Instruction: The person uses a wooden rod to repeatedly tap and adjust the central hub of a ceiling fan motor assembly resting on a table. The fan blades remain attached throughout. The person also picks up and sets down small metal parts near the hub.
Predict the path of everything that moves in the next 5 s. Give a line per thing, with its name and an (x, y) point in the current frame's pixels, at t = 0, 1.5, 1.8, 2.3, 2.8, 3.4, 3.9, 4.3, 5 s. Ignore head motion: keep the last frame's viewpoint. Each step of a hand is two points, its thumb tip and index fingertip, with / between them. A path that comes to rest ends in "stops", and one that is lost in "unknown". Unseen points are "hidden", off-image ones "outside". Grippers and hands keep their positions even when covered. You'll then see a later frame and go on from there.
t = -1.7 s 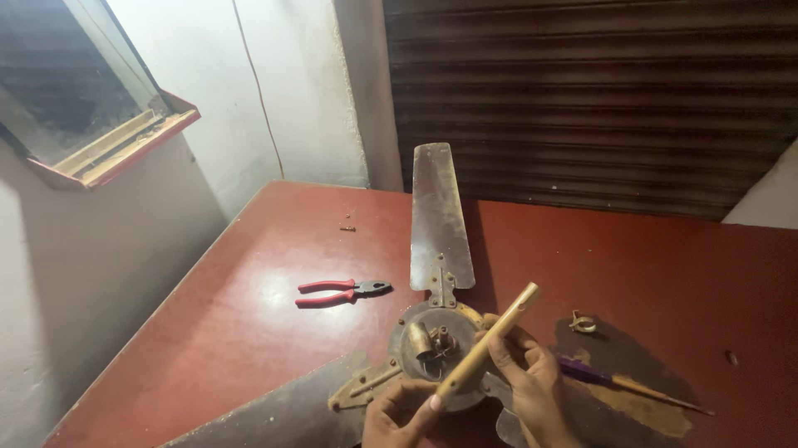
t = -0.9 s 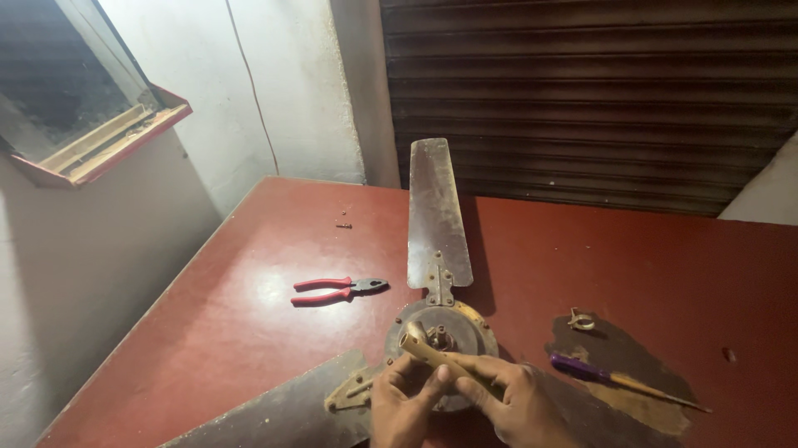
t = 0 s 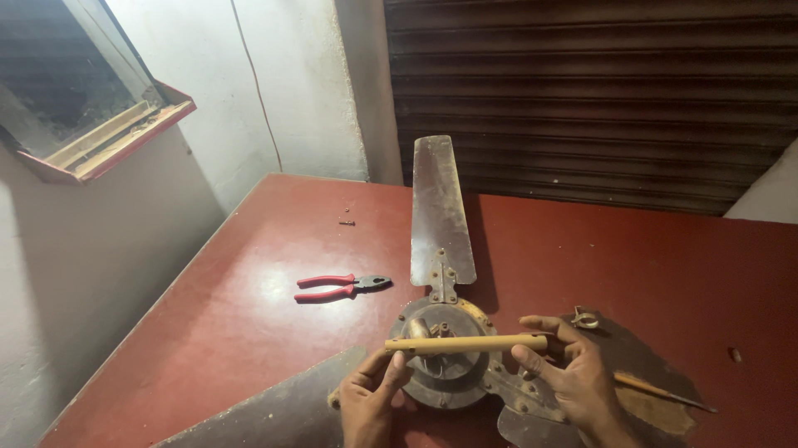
yellow hollow rod with holes: (466, 343) (432, 374) (447, 361) (484, 361) (463, 363) (441, 384) (445, 367) stops
left hand: (400, 359)/(404, 344) (430, 376)/(427, 349) (450, 377)/(445, 348) (441, 399)/(441, 359) (411, 380)/(403, 354) (393, 363)/(390, 337) (371, 357)/(380, 342) (369, 361)/(378, 342) (366, 365)/(375, 349)
right hand: (515, 351)/(520, 326) (449, 415)/(447, 404) (462, 389)/(455, 358) (521, 352)/(508, 343) (526, 367)/(516, 356) (486, 438)/(488, 417) (499, 396)/(509, 367) (502, 399)/(507, 377) (505, 400)/(506, 366)

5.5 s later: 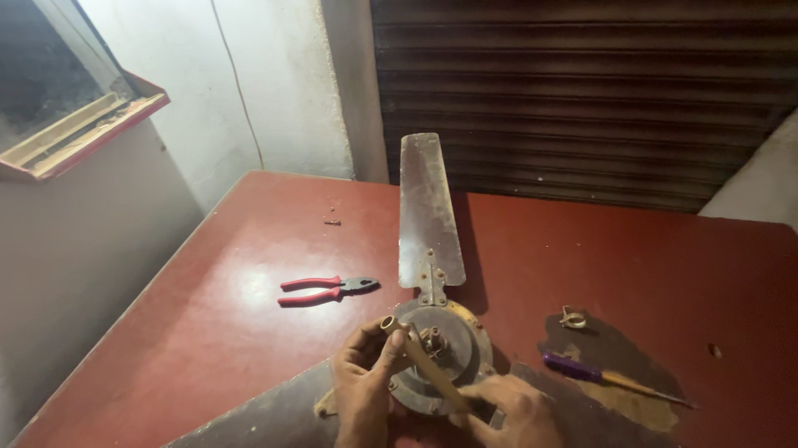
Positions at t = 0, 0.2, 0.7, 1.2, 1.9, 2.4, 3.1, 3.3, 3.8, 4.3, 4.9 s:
yellow hollow rod with holes: (428, 367) (438, 356) (497, 295) (476, 282) (435, 300) (368, 297) (356, 308) (356, 304) (393, 308) (421, 315) (512, 301)
left hand: (398, 334)/(398, 323) (414, 322)/(415, 309) (420, 356)/(415, 339) (440, 361)/(429, 330) (449, 366)/(450, 350) (419, 340)/(422, 331) (415, 337)/(410, 324) (416, 334)/(408, 320) (429, 340)/(424, 325) (425, 355)/(432, 344) (429, 401)/(416, 369)
right hand: (449, 413)/(449, 387) (446, 398)/(451, 374) (490, 325)/(481, 314) (465, 321)/(454, 288) (441, 345)/(426, 295) (455, 391)/(476, 309) (457, 411)/(471, 327) (448, 414)/(473, 331) (439, 421)/(472, 330) (446, 381)/(464, 324) (471, 329)/(469, 308)

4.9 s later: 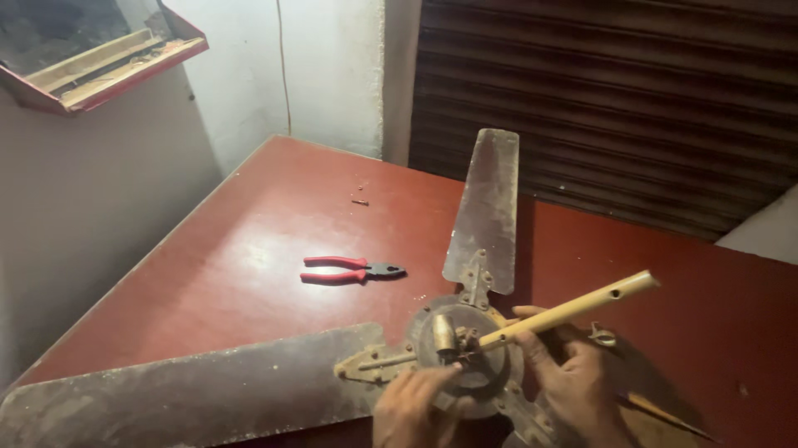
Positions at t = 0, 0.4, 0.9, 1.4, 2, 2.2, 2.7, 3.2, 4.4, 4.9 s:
yellow hollow rod with holes: (567, 311) (565, 290) (567, 296) (552, 328) (559, 383) (559, 382) (564, 419) outside outside outside
left hand: (465, 400)/(455, 367) (460, 442)/(457, 422) (455, 390)/(459, 366) (409, 314)/(396, 284) (385, 343)/(379, 311) (388, 345)/(380, 317) (393, 368)/(382, 337) (406, 400)/(388, 365) outside/(420, 403) outside/(442, 445)
right hand: (521, 333)/(516, 311) (523, 312)/(533, 286) (526, 317)/(537, 292) (537, 355)/(540, 358) (566, 371)/(541, 377) (569, 379)/(543, 381) (566, 417)/(536, 412) outside outside outside

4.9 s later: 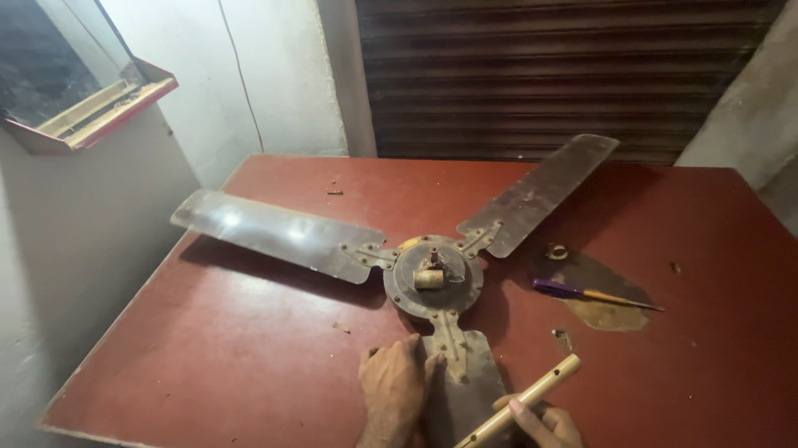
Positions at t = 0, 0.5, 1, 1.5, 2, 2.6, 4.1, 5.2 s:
yellow hollow rod with holes: (519, 406) (567, 392) (583, 368) (583, 337) (583, 310) (520, 245) (458, 208) (450, 209)
three-blade ceiling fan: (433, 277) (433, 281) (431, 281) (431, 286) (432, 294) (432, 283) stops
left hand: (441, 358)/(419, 348) (473, 365)/(447, 364) (461, 352)/(455, 352) (477, 335)/(470, 338) (476, 325)/(471, 323) (415, 229)/(407, 215) (402, 256)/(386, 249) (422, 264)/(423, 251)
right hand: (517, 405)/(503, 407) (565, 390)/(551, 395) (575, 370)/(569, 380) unknown

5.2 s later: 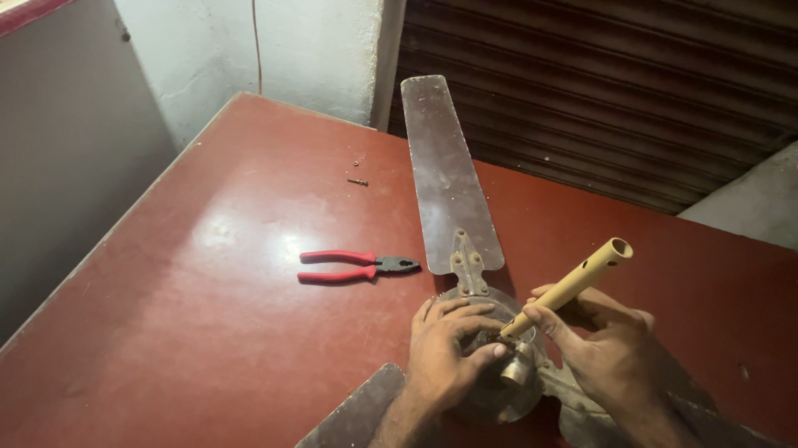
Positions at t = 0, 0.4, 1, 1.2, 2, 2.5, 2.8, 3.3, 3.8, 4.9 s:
yellow hollow rod with holes: (565, 290) (569, 290) (563, 287) (567, 284) (560, 294) (558, 293) (554, 297) (550, 299) stops
left hand: (502, 354)/(503, 331) (504, 354)/(504, 329) (508, 350)/(507, 325) (506, 350)/(502, 324) (505, 359)/(497, 317) (502, 351)/(493, 319) (500, 350)/(493, 320) (500, 352)/(490, 320) (502, 351)/(491, 320) (495, 346)/(497, 319)
right hand: (534, 312)/(537, 295) (538, 314)/(535, 296) (534, 309)/(533, 295) (538, 313)/(531, 293) (525, 325)/(521, 307) (522, 322)/(518, 304) (518, 324)/(514, 308) (517, 326)/(513, 310) (518, 325)/(511, 310) (520, 369)/(526, 322)

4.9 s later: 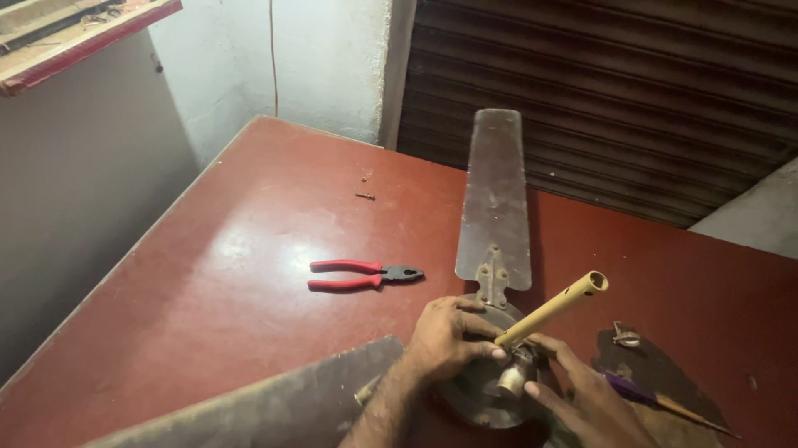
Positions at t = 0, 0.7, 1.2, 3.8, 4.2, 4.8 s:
yellow hollow rod with holes: (550, 311) (561, 320) (555, 323) hidden hidden (528, 339)
three-blade ceiling fan: (495, 362) (499, 371) (524, 243) stops
small metal bolt: (365, 195) (365, 195) (365, 195) (433, 163) (475, 204) (497, 225)
left hand: (501, 358)/(503, 332) (503, 365)/(511, 337) (499, 363)/(507, 337) (456, 322)/(465, 313) (452, 330)/(463, 320) (455, 333)/(466, 324)
right hand: (526, 381)/(532, 336) (523, 355)/(516, 326) (541, 336)/(527, 310) (441, 185)/(431, 178) (474, 224)/(465, 218) (499, 242)/(491, 233)

